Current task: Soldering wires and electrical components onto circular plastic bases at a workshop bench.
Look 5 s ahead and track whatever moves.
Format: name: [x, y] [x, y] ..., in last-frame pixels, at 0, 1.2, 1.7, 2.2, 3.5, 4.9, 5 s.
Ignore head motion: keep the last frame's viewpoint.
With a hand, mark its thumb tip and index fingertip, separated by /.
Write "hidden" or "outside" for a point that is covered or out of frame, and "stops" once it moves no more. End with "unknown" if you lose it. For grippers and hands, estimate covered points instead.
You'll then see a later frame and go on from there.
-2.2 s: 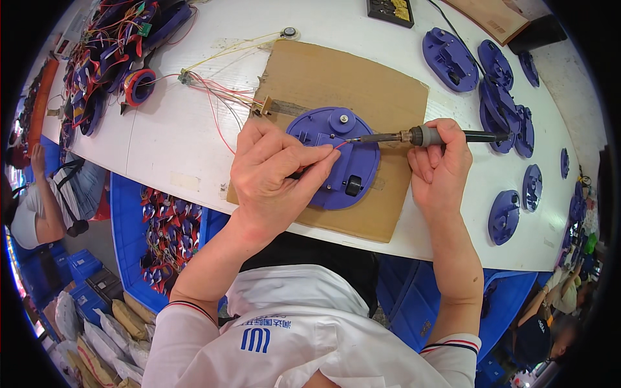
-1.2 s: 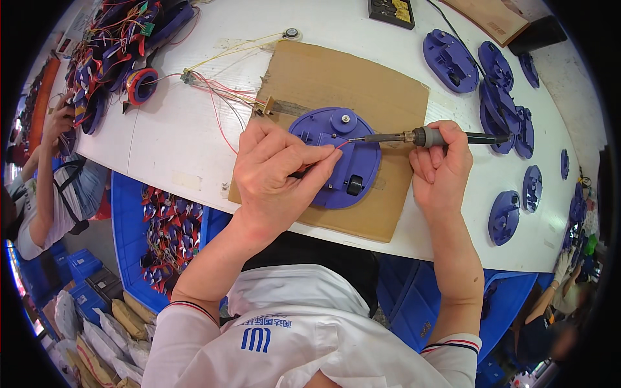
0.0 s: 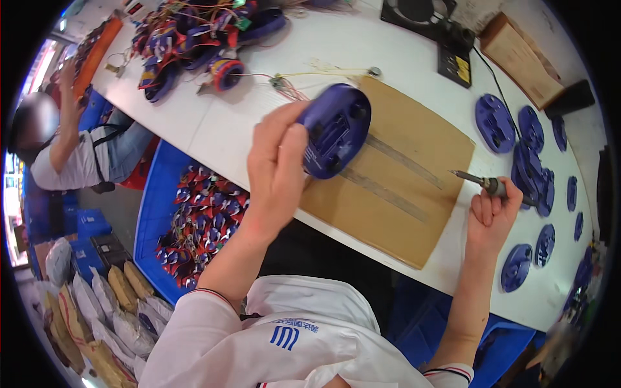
soldering iron: [491, 184] [491, 184] [492, 178] [550, 130] [494, 172] [498, 163] [498, 162]
purple round plastic base: [335, 131] [236, 105] [164, 79] hidden [170, 87] stops
red and purple toy shell with wires: [226, 74] [217, 102] [151, 77] [157, 81] stops
purple round plastic base: [516, 268] [516, 268] [516, 268] [529, 267] [386, 181] [379, 170] [379, 170]
left hand: [322, 141]/[315, 105] [247, 121]/[199, 89] [179, 76]/[144, 76] [523, 268]/[535, 241] [381, 215]/[380, 148] [207, 282]/[190, 265] [187, 278]/[174, 266]
right hand: [509, 183]/[501, 180] [507, 180]/[501, 177] [507, 173]/[502, 173] [562, 133]/[555, 136] [511, 169]/[504, 165] [509, 160]/[500, 162] [508, 162]/[501, 164]

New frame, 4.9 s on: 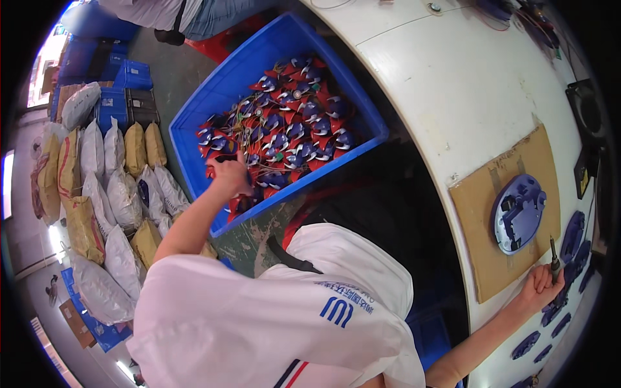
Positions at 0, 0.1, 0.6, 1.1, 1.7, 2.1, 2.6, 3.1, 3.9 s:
soldering iron: [555, 264] [556, 264] [551, 264] [552, 271] [556, 273] [555, 277] [553, 274] [546, 270] [536, 258]
red and purple toy shell with wires: [227, 165] [225, 158] [231, 135] hidden [434, 27] [464, 20] stops
left hand: [245, 188]/[236, 161] [232, 177]/[220, 156] [246, 128]/[248, 132] unknown
right hand: [561, 269]/[557, 266] [561, 270]/[557, 268] [557, 272]/[554, 271] [559, 275]/[558, 270] [563, 281]/[562, 277] [561, 283]/[562, 278] [559, 280]/[559, 276] [558, 274]/[555, 269] [551, 263]/[547, 259]

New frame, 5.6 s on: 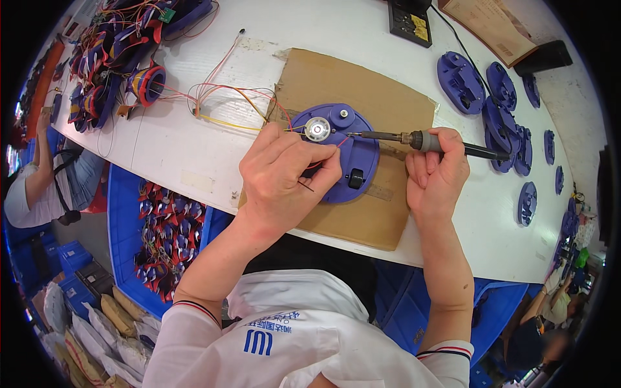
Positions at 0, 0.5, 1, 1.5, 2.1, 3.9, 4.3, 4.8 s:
soldering iron: [423, 141] [423, 141] [422, 142] [425, 143] [436, 144] [398, 170] stops
left hand: [322, 156]/[328, 157] [323, 155]/[329, 156] [324, 153]/[330, 157] [323, 154]/[329, 158] [302, 144]/[302, 141] [291, 195]/[294, 196] [294, 194]/[297, 197] [297, 191]/[299, 197]

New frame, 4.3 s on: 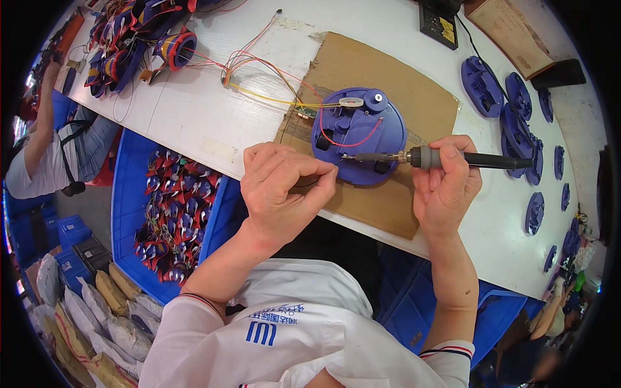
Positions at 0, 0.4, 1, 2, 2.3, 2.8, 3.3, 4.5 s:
soldering iron: [425, 157] [428, 157] [431, 158] [487, 148] [493, 148] [488, 145] hidden [529, 124]
purple round plastic base: [359, 137] [359, 137] [359, 137] [366, 136] [290, 69] [272, 67] [192, 57] [159, 54]
red and purple toy shell with wires: [177, 49] [177, 49] [177, 49] [177, 49] [177, 49] [172, 44] [176, 61] [145, 52]
purple round plastic base: [482, 87] [482, 87] [482, 87] [482, 87] [482, 87] [482, 87] [482, 87] [398, 152]
left hand: [319, 171]/[324, 174] [323, 169]/[325, 173] [324, 168]/[329, 170] [368, 161]/[380, 102] [264, 74]/[251, 48] [206, 33]/[187, 25] [216, 70]/[173, 38] [371, 174]/[430, 122]
right hand: [448, 142]/[435, 146] [454, 142]/[441, 145] [457, 144]/[442, 146] [509, 147]/[499, 141] [511, 148]/[503, 142] [508, 145]/[498, 141] unknown

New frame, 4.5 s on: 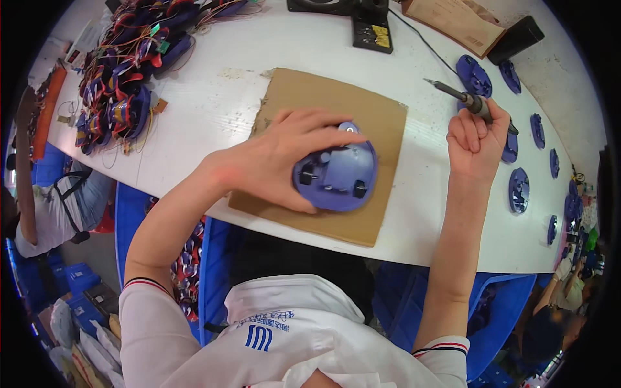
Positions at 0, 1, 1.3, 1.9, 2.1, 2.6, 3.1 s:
soldering iron: [475, 104] [459, 114] [465, 119] [444, 122] [437, 121] [446, 123] [447, 126]
purple round plastic base: [336, 170] [315, 173] stops
red and purple toy shell with wires: hidden hidden [152, 286] [99, 277] [63, 234] [149, 81] [115, 122]
left hand: [317, 195]/[361, 135] [163, 282]/[155, 277] [159, 278]/[150, 274] [100, 284]/[102, 272] [56, 266]/[54, 216] [141, 91]/[171, 50] [179, 96]/[199, 49]
right hand: [492, 105]/[485, 109] [470, 118]/[464, 120] [476, 119]/[470, 121] [458, 122]/[455, 129] [449, 118]/[447, 126] [460, 119]/[454, 123] [461, 122]/[454, 124]

